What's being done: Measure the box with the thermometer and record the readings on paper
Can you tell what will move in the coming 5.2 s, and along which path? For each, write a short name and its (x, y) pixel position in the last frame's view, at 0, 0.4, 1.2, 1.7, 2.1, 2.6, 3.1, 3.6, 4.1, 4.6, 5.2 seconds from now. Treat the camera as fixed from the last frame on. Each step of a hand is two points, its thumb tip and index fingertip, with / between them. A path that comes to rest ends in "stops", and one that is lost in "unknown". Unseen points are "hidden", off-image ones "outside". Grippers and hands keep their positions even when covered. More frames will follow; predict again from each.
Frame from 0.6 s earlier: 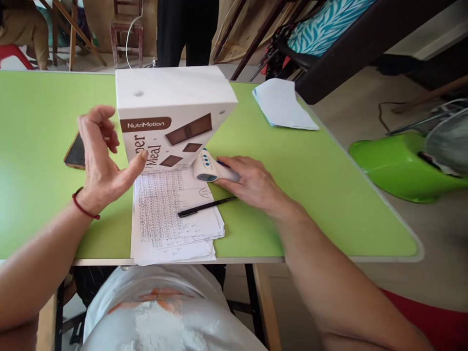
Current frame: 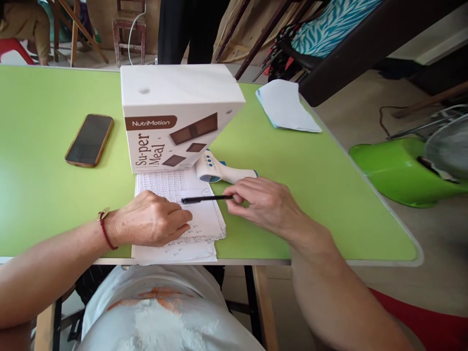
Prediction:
black pen: (208, 198) (245, 187) (236, 196) (235, 196) (237, 196) (236, 197) (238, 196) (241, 195) (240, 196) (247, 201) (204, 212)
left hand: (186, 220)/(180, 218) (178, 219)/(176, 204) (178, 220)/(176, 202) (177, 219)/(175, 201) (177, 220)/(175, 202) (176, 219)/(175, 201) (177, 220)/(175, 201) (176, 219)/(175, 201) (177, 219)/(176, 201) (177, 219)/(176, 201) (174, 186)/(168, 189)
right hand: (228, 197)/(227, 203) (204, 189)/(206, 188) (193, 190)/(200, 196) (194, 192)/(201, 197) (198, 190)/(204, 197) (198, 191)/(203, 198) (198, 190)/(205, 196) (199, 191)/(206, 196) (200, 190)/(206, 196) (203, 189)/(210, 195) (228, 201)/(218, 206)

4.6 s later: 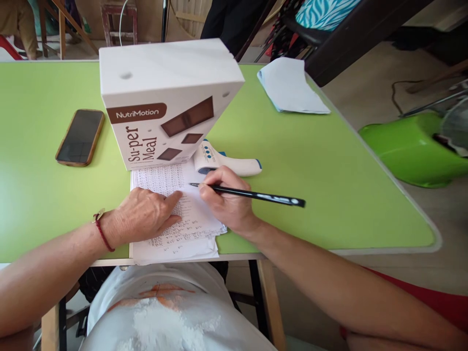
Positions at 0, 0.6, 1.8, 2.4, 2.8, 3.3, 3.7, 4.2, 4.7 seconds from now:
white NutriMotion Super Meal box: (168, 105) (168, 105) (177, 126) (179, 128) (179, 129) (179, 129) (178, 128) (172, 118) (164, 105)
white and blue infrared thermometer: (222, 162) (222, 162) (220, 206) (195, 202) (195, 202) (195, 203) (197, 203) (225, 152) (219, 158)
black pen: (247, 194) (203, 207) (226, 194) stops
left hand: (175, 216)/(174, 197) (168, 184)/(162, 186) (155, 161)/(144, 144) (156, 165)/(142, 146) (158, 165)/(144, 146) (161, 166)/(151, 148) (159, 174)/(149, 144) unknown
right hand: (201, 184)/(208, 190) (227, 195)/(217, 200) (205, 223)/(190, 196) (179, 218)/(178, 221) (179, 217)/(179, 223) (179, 216)/(178, 218) (183, 214)/(181, 219) (224, 165)/(223, 140) (221, 181)/(215, 174)

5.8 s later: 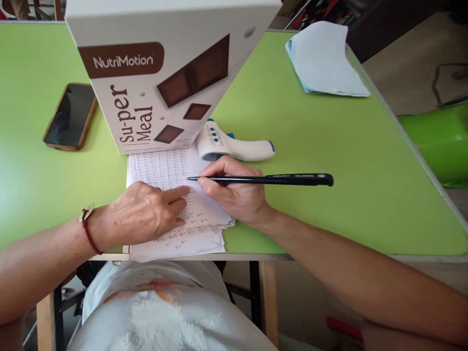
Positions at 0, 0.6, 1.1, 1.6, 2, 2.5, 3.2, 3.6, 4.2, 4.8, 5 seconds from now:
black pen: (261, 179) (254, 182) (255, 180) (256, 180) (256, 181) (256, 180) (258, 179) (258, 179) (284, 202) (203, 199) (197, 196)
left hand: (183, 215)/(173, 207) (183, 214)/(172, 208) (181, 215)/(172, 207) (181, 214)/(172, 206) (180, 215)/(172, 206) (180, 214)/(172, 206) (178, 213)/(174, 204) (178, 213)/(174, 204) (192, 230)/(174, 224) unknown
right hand: (199, 178)/(204, 185) (198, 179)/(200, 186) (198, 180)/(202, 186) (198, 180)/(202, 186) (200, 179)/(203, 185) (200, 179)/(205, 185) (201, 177)/(206, 185) (202, 177)/(208, 184) (230, 165)/(224, 165) (228, 177)/(222, 187) (225, 180)/(216, 187)

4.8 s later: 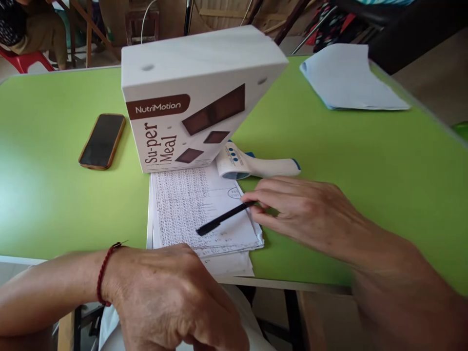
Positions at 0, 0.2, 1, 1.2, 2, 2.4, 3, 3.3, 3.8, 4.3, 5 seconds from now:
white NutriMotion Super Meal box: (194, 101) (194, 101) (189, 108) (190, 107) (205, 116) (207, 116) (208, 117) (208, 115) (197, 95) (193, 98) (197, 107)
white and blue infrared thermometer: (251, 164) (251, 164) (241, 163) (252, 152) (231, 197) (225, 199) (226, 201) (226, 200) (263, 183) (241, 166) (240, 176)
black pen: (227, 216) (221, 212) (221, 208) (221, 208) (221, 208) (221, 208) (221, 208) (221, 208) (221, 208) (221, 208) (344, 191)
right hand: (256, 195)/(250, 205) (252, 198)/(243, 205) (246, 174)/(241, 151) (252, 169)/(255, 145) (205, 213)/(205, 207) (197, 219)/(206, 219) (198, 219)/(216, 221) (197, 218)/(210, 221) (229, 204)/(237, 192) (241, 177)/(235, 158) (258, 200)/(260, 204)

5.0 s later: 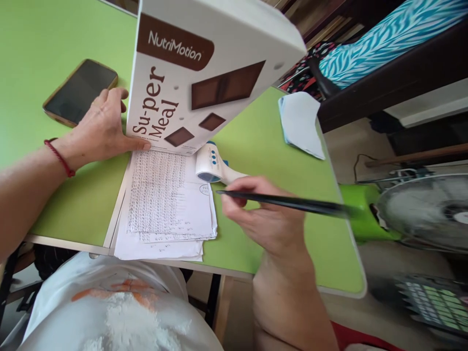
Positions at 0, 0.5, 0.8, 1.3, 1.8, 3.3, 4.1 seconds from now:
black pen: (284, 201) (249, 208) (247, 208) (244, 210) (244, 209) (249, 207) (249, 207)
left hand: (153, 133)/(135, 99) (135, 147)/(126, 126) (134, 138)/(125, 128) (136, 130)/(130, 121) (139, 145)/(133, 132) (147, 157)/(133, 139) (146, 159)/(131, 140)
right hand: (223, 196)/(223, 199) (195, 191)/(199, 197) (195, 190)/(198, 199) (194, 191)/(198, 200) (195, 191)/(198, 200) (199, 190)/(203, 199) (199, 190)/(204, 200)

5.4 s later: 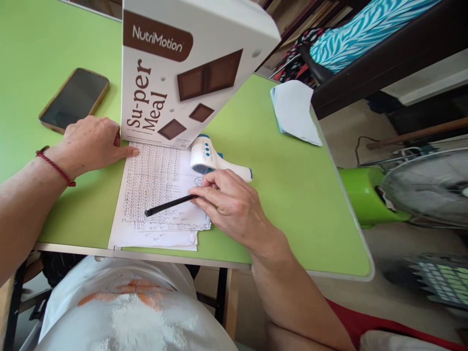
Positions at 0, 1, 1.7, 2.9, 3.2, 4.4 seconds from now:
white NutriMotion Super Meal box: (186, 72) (182, 65) (202, 94) (201, 93) (202, 90) (181, 69)
white and blue infrared thermometer: (215, 161) (253, 145) (201, 187) (206, 183) (211, 184) (217, 161)
black pen: (173, 204) (158, 203) stops
left hand: (137, 153)/(119, 148) (145, 137)/(130, 98) (161, 158)/(143, 134) (164, 159)/(146, 136) (165, 152)/(148, 134) (141, 144)/(124, 117)
right hand: (195, 192)/(190, 196) (222, 173)/(238, 153) (181, 205)/(182, 202) (189, 204)/(183, 202) (195, 208)/(193, 197) (213, 177)/(207, 163)

